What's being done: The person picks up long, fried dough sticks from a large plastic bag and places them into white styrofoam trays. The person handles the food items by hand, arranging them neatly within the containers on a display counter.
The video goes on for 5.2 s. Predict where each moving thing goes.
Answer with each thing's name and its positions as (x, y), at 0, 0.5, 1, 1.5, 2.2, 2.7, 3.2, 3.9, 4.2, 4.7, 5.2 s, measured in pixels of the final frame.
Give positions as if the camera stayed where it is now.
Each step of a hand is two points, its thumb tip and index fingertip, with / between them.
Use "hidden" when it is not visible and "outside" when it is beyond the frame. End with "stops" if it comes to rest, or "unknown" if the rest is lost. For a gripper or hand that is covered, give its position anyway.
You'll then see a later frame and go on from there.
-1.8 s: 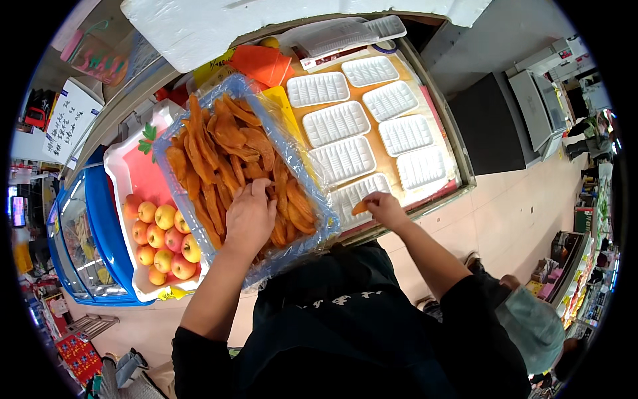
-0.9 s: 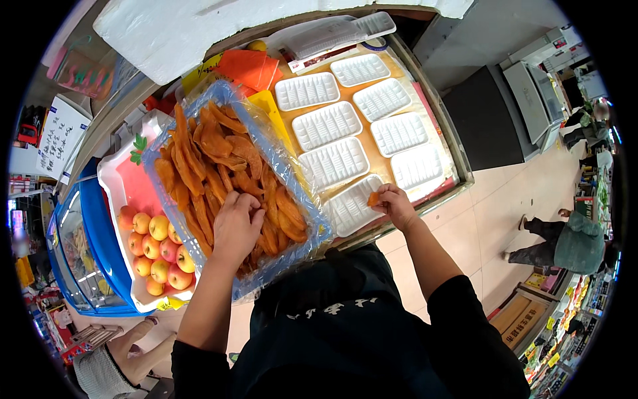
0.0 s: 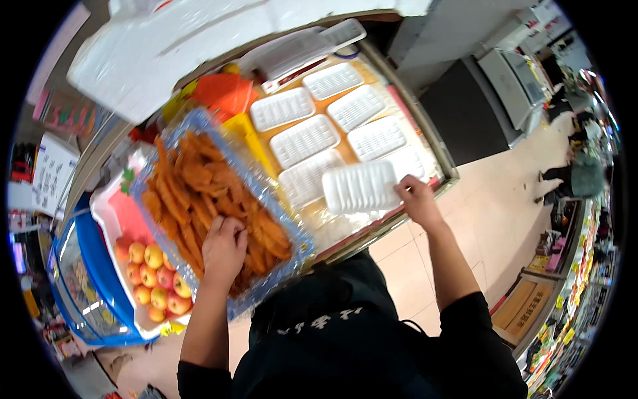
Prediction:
white foam tray: (361, 188) (424, 218) (360, 213) (346, 218) stops
wide orange food strip: hidden hidden hidden hidden (240, 256) (273, 232) (205, 149) stops
thin orange food strip: hidden hidden hidden hidden hidden hidden hidden hidden (268, 246) (351, 207) (335, 219)
left hand: (242, 232)/(239, 230) (242, 232)/(237, 230) (243, 235)/(237, 229) (245, 239)/(238, 233) (221, 252)/(220, 244) (252, 245)/(248, 233) (227, 265)/(221, 258) (252, 267)/(253, 257) (246, 258)/(237, 248) (265, 248)/(253, 245) (281, 242)/(261, 254)
right hand: (396, 189)/(400, 193) (453, 233)/(454, 232) (391, 211)/(396, 215) (375, 204)/(382, 199) (337, 225)/(341, 218) (296, 235)/(293, 218) (222, 164)/(227, 152) (280, 257)/(276, 251) (269, 263)/(266, 241) (360, 207)/(356, 203) (344, 211)/(338, 205)

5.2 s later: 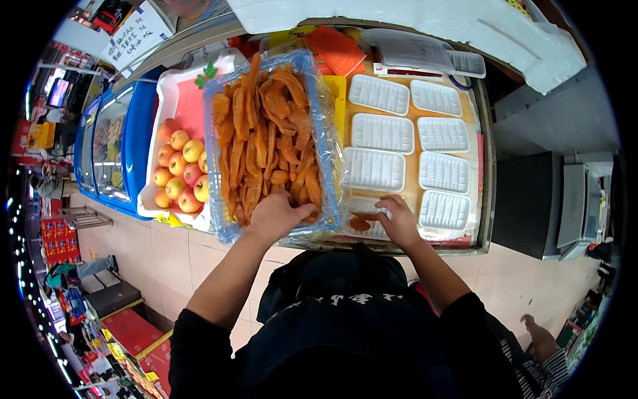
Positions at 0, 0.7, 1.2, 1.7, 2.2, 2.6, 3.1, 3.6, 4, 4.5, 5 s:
bunch of orange food strips: hidden hidden hidden (295, 189) (287, 188) (266, 191) (294, 193) (298, 188) (269, 156) (267, 141) (277, 138)
left hand: (312, 206)/(288, 205) (316, 206)/(289, 210) (314, 208)/(283, 194) (307, 197)/(283, 186) (288, 195)/(284, 186) (232, 196)/(244, 188) (275, 214)/(283, 194) (269, 191)/(271, 179) (245, 177)/(243, 163) (252, 166)/(245, 148) (229, 146)/(215, 128)
right hand: (379, 214)/(378, 206) (329, 231)/(322, 223) (327, 233)/(320, 228) (329, 233)/(328, 229) (331, 233)/(327, 229) (330, 232)/(328, 229) (298, 178)/(297, 163) (290, 178)/(298, 162) (251, 178)/(272, 160) (255, 159)/(270, 140) (257, 158)/(277, 142)

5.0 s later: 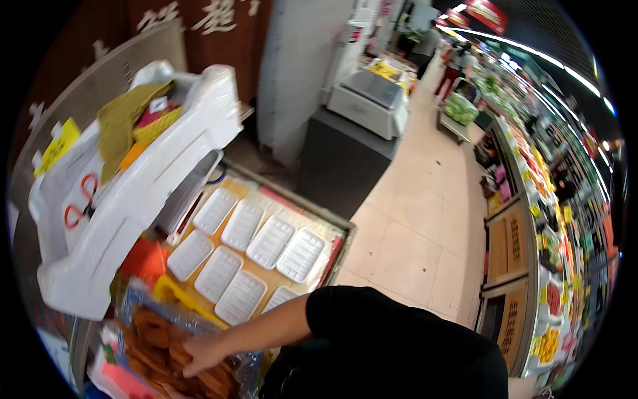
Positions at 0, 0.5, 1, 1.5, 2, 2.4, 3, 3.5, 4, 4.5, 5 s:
bunch of orange food strips: (180, 351) (161, 330) stops
orange food strip: hidden hidden (246, 307) (273, 317) stops
curved orange food strip: hidden outside (246, 375) (262, 365) (286, 321) (295, 314) (297, 311) (292, 313) stops
slender orange food strip: hidden hidden hidden hidden hidden hidden hidden (252, 347) (286, 296) (280, 308) (276, 310)
left hand: (169, 381)/(152, 379) outside/(207, 398) (248, 379)/(241, 368) (277, 382)/(251, 361) (278, 348)/(258, 335) (227, 384)/(223, 380) (227, 384)/(215, 381) (249, 372)/(242, 369) (223, 369)/(211, 362) (217, 367)/(209, 362) (216, 376)/(204, 373)
right hand: (185, 372)/(184, 353) (161, 333)/(149, 310) (260, 304)/(251, 303) (281, 310)/(273, 304) (294, 311)/(283, 307) (302, 302)/(291, 298) (299, 301)/(295, 299) (262, 331)/(258, 330) (291, 287)/(287, 283) (283, 298)/(280, 294) (286, 298)/(281, 297)

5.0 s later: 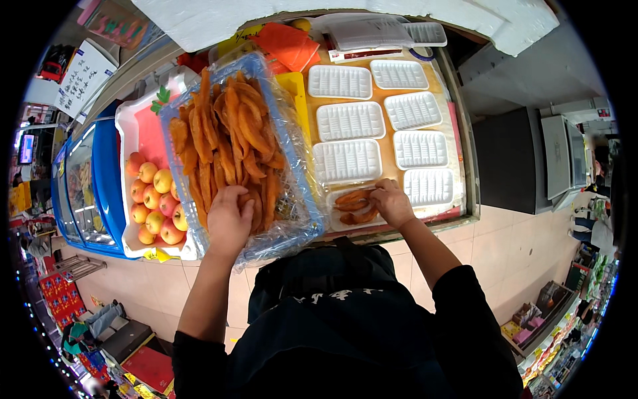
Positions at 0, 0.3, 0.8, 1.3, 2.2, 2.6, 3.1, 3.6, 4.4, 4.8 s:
orange food strip: hidden (295, 211) (372, 196) (379, 202) (379, 200) (379, 200) hidden hidden hidden hidden
flat orange food strip: hidden hidden hidden hidden (226, 211) (243, 226) (342, 215) (349, 212) (358, 201) (360, 199)
left hand: (247, 201)/(239, 188) (289, 215)/(279, 205) (334, 214)/(332, 200) (254, 228)/(255, 217) (228, 215)/(223, 206) (226, 214)/(234, 203) (319, 223)/(320, 208) (332, 223)/(332, 213) (244, 215)/(235, 209) (252, 139)/(222, 117)
right hand: (376, 198)/(375, 193) (351, 212)/(349, 195) (383, 199)/(381, 186) (387, 212)/(385, 206) (385, 208)/(388, 198) (384, 209)/(388, 201) (367, 204)/(357, 192) (366, 208)/(361, 201) (366, 209)/(367, 209) (381, 203)/(378, 199)

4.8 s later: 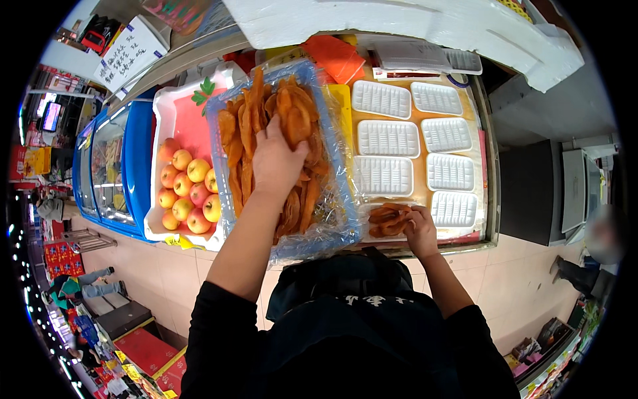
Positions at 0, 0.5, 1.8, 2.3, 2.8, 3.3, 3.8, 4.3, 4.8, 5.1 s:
bunch of long orange food strips: (291, 120) (290, 160) (340, 199) (342, 201) (394, 216) (385, 218) (387, 217) (389, 220) (399, 221) (395, 221)
long orange food strip: hidden hidden hidden hidden hidden (380, 243) (382, 233) (399, 246) (431, 223) (428, 216)
left hand: (299, 142)/(272, 117) (276, 189)/(289, 158) (313, 207)/(333, 193) (317, 209)/(335, 195) (371, 224)/(380, 212) (375, 257)/(380, 246) (377, 241)/(373, 229) (389, 256)/(395, 240) (380, 218)/(387, 206) (373, 214)/(379, 205)
right hand: (409, 220)/(407, 216) (379, 196)/(377, 183) (395, 216)/(393, 204) (395, 214)/(393, 203) (419, 215)/(413, 202) (401, 230)/(400, 220) (402, 228)/(403, 220) (407, 244)/(404, 236) (448, 227)/(445, 225) (442, 223)/(439, 224)

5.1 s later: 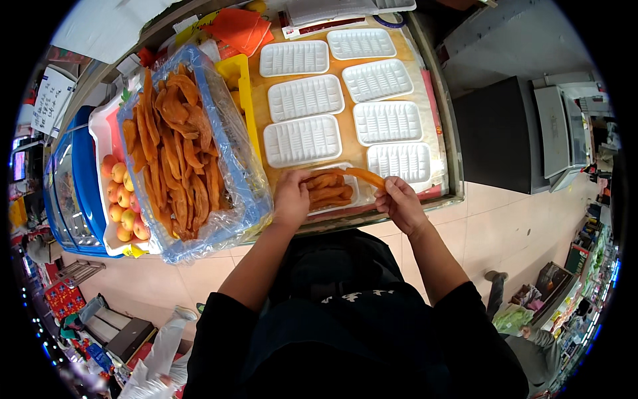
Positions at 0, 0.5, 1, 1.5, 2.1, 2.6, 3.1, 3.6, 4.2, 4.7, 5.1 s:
long orange food strip: (365, 177) (318, 181) (314, 174) (316, 180) (314, 179) (314, 180) (314, 180) hidden hidden hidden hidden
left hand: (303, 185)/(308, 173) (301, 193)/(305, 174) (297, 178)/(298, 168) (297, 187)/(305, 174) (298, 185)/(299, 169) (307, 238)/(310, 226) (214, 213)/(201, 206) (212, 213)/(203, 205) (208, 215)/(200, 209) (203, 213)/(196, 201) (191, 207)/(189, 194)
right hand: (386, 182)/(382, 183) (320, 186)/(318, 178) (322, 169)/(323, 168) (331, 176)/(330, 170) (327, 188)/(325, 179) (351, 175)/(349, 171) (299, 180)/(291, 174) (229, 200)/(228, 189) (231, 208)/(244, 196) (212, 187)/(219, 184) (216, 192)/(213, 185)

